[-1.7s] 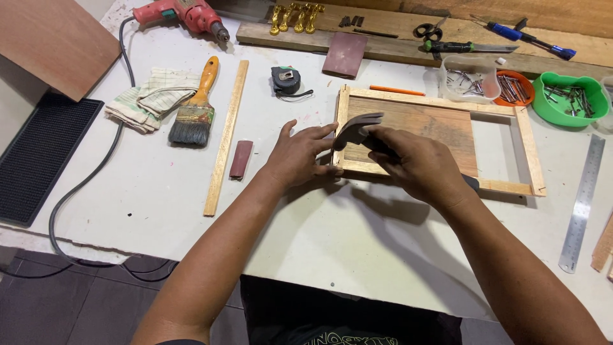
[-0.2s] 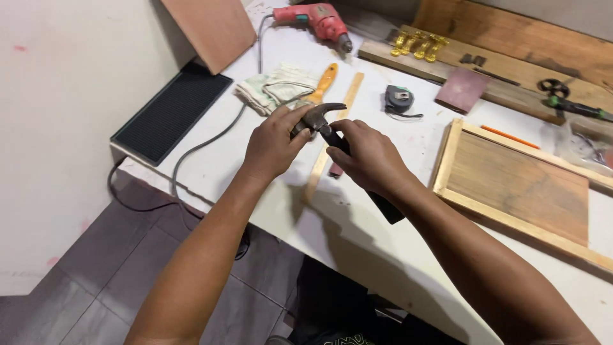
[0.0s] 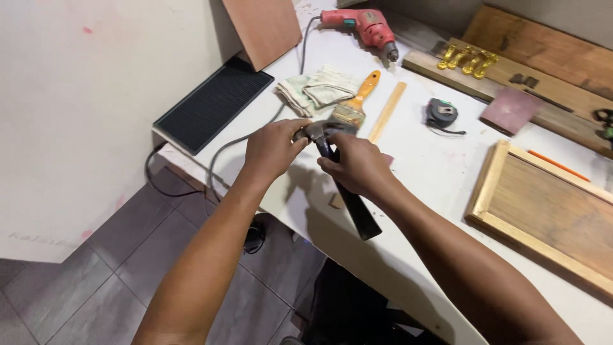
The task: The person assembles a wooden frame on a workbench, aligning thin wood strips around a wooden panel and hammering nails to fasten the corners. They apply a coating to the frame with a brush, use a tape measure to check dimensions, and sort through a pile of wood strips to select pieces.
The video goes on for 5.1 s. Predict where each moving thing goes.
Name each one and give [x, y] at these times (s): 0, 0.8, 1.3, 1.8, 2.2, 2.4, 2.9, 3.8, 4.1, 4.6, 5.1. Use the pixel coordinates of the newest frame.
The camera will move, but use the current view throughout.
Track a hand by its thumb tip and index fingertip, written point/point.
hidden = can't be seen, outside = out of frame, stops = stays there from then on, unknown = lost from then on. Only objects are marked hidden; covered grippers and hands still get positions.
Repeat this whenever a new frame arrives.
claw hammer with black handle: [340, 177] [296, 174] stops
rectangular wooden frame: [565, 218] [565, 218] [565, 218] [584, 226] [569, 218] [567, 217] [550, 208] [546, 209] [547, 209] [575, 228] outside
thin wooden panel: [556, 217] [556, 217] [556, 217] [540, 208] [534, 204] [531, 204] [528, 205] [529, 208] [530, 208] [556, 224] outside
left hand: [307, 140]/[309, 120] [365, 129]/[376, 112] [486, 175]/[469, 149] [488, 178]/[468, 161] [470, 167]/[458, 149] [474, 173]/[459, 141] [457, 167]/[448, 129] [490, 187]/[476, 154] [484, 192]/[467, 172] [511, 210]/[496, 191] [588, 246]/[565, 223]
right hand: [321, 162]/[331, 147] [369, 156]/[374, 132] [528, 200]/[546, 183] [588, 240]/outside [592, 243]/outside [598, 243]/outside outside [600, 233]/outside [579, 237]/outside [609, 258]/outside outside

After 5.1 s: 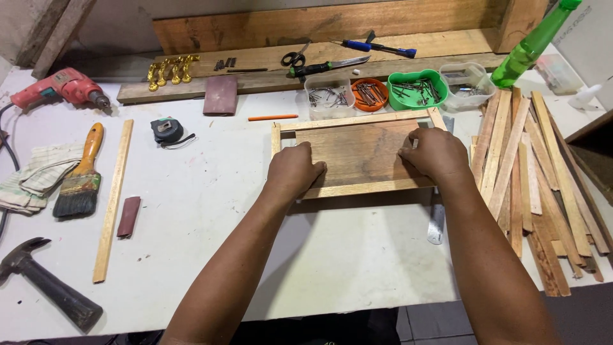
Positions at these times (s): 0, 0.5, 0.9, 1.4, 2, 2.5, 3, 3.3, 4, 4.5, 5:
rectangular wooden frame: [361, 154] [373, 153] [373, 152] [371, 153] [352, 154] [336, 157] [330, 155] stops
thin wooden panel: [360, 154] [370, 153] [369, 152] [369, 152] [351, 153] [337, 156] [331, 154] stops
small maroon sandpaper roll: [128, 217] [128, 217] [128, 217] [128, 217] [128, 217] [128, 217] [128, 217] [128, 217] [122, 226] [148, 200] [220, 146]
left hand: [324, 166]/[306, 158] [336, 164]/[319, 158] [337, 169]/[317, 161] [337, 167]/[318, 159] [319, 167]/[301, 162] [303, 169]/[285, 164] [297, 164]/[276, 144] [221, 176]/[204, 155] [108, 233]/[95, 219] [147, 213]/[138, 203] [210, 148]/[216, 138]
right hand: [401, 153]/[412, 139] [410, 155]/[420, 140] [410, 155]/[419, 139] [410, 154]/[420, 138] [392, 155]/[402, 138] [381, 155]/[388, 141] [352, 150]/[360, 130] [229, 179]/[228, 158] [122, 226]/[120, 203] [150, 187]/[151, 178] [229, 145]/[230, 141]

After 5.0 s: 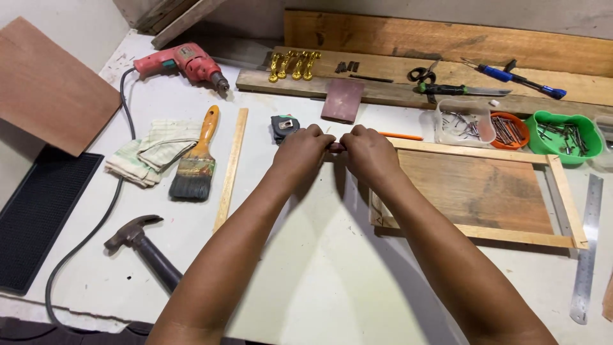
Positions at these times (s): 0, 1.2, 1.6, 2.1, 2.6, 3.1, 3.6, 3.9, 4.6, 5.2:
small maroon sandpaper roll: [336, 148] [346, 136] stops
pile of thin wood strips: [608, 299] [608, 299] [608, 299] outside outside outside outside outside outside outside
left hand: [327, 148]/[334, 138] [583, 229]/[596, 215] outside outside outside outside outside outside outside outside
right hand: [346, 149]/[346, 144] [597, 241]/outside outside outside outside outside outside outside outside outside

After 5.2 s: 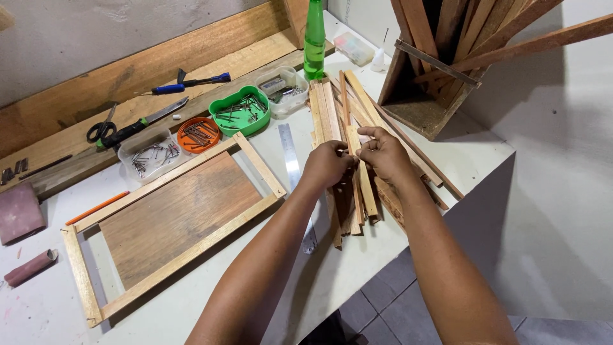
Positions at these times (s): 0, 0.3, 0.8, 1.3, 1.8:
reddish-brown wood strip: [351, 147] [346, 140] [334, 141] stops
short yellowish wood strip: [362, 171] [372, 160] hidden hidden hidden
pale pinkish wood strip: hidden hidden [366, 141] [352, 136] [353, 136]
left hand: [353, 157]/[344, 148] [351, 158]/[338, 146] [349, 162]/[342, 141] [352, 142]/[344, 132] [351, 134]/[350, 127]
right hand: [358, 153]/[360, 133] [370, 141]/[373, 122] [368, 154]/[379, 143] [360, 145]/[358, 143] [358, 141]/[354, 138]

